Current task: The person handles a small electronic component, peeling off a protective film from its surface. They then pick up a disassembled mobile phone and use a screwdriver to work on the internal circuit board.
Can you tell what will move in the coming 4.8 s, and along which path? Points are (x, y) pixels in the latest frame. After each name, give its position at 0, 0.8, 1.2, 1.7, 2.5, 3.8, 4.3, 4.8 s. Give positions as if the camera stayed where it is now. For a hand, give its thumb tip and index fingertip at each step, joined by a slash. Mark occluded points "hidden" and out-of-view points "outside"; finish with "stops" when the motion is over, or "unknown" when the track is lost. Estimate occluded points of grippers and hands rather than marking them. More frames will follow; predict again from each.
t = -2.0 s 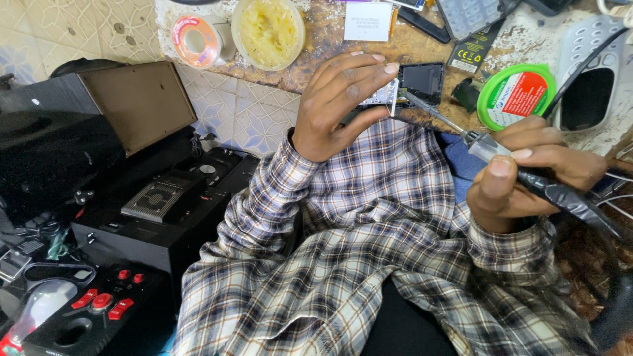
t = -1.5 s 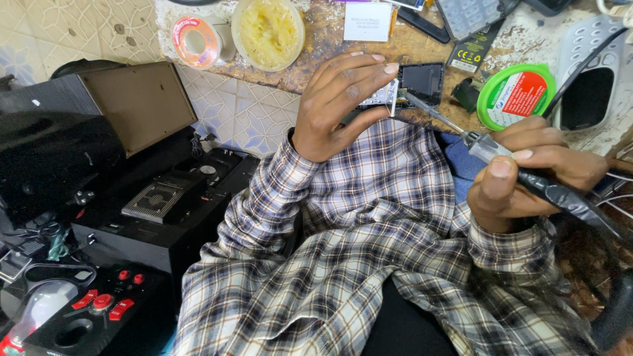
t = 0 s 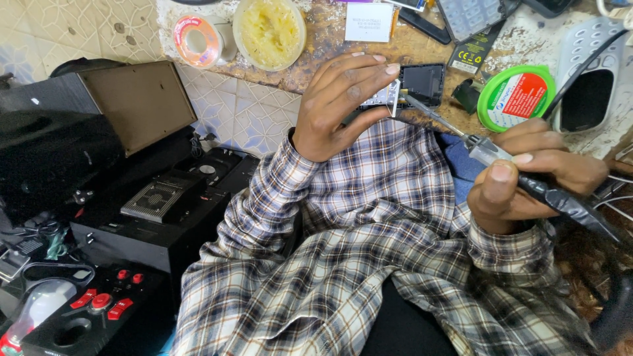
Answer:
right hand: (506, 157)/(533, 163) (507, 160)/(531, 165) (506, 159)/(527, 165) (504, 161)/(528, 166) (508, 162)/(534, 167) (501, 159)/(517, 169) (503, 159)/(529, 161) (490, 166)/(518, 166)

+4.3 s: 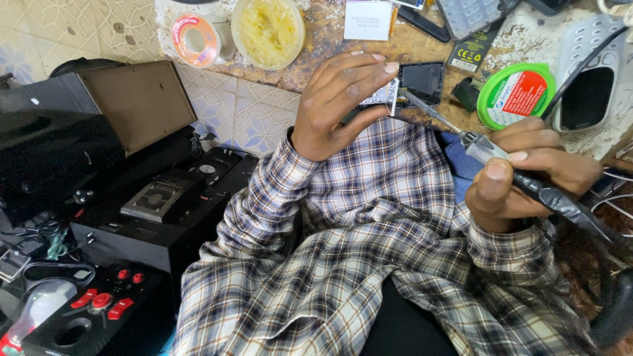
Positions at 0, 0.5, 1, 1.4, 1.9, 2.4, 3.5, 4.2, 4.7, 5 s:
right hand: (502, 157)/(528, 159) (489, 164)/(517, 164) (489, 166)/(517, 165) (491, 166)/(521, 165) (492, 163)/(519, 163) (491, 162)/(519, 162) (502, 157)/(529, 157) stops

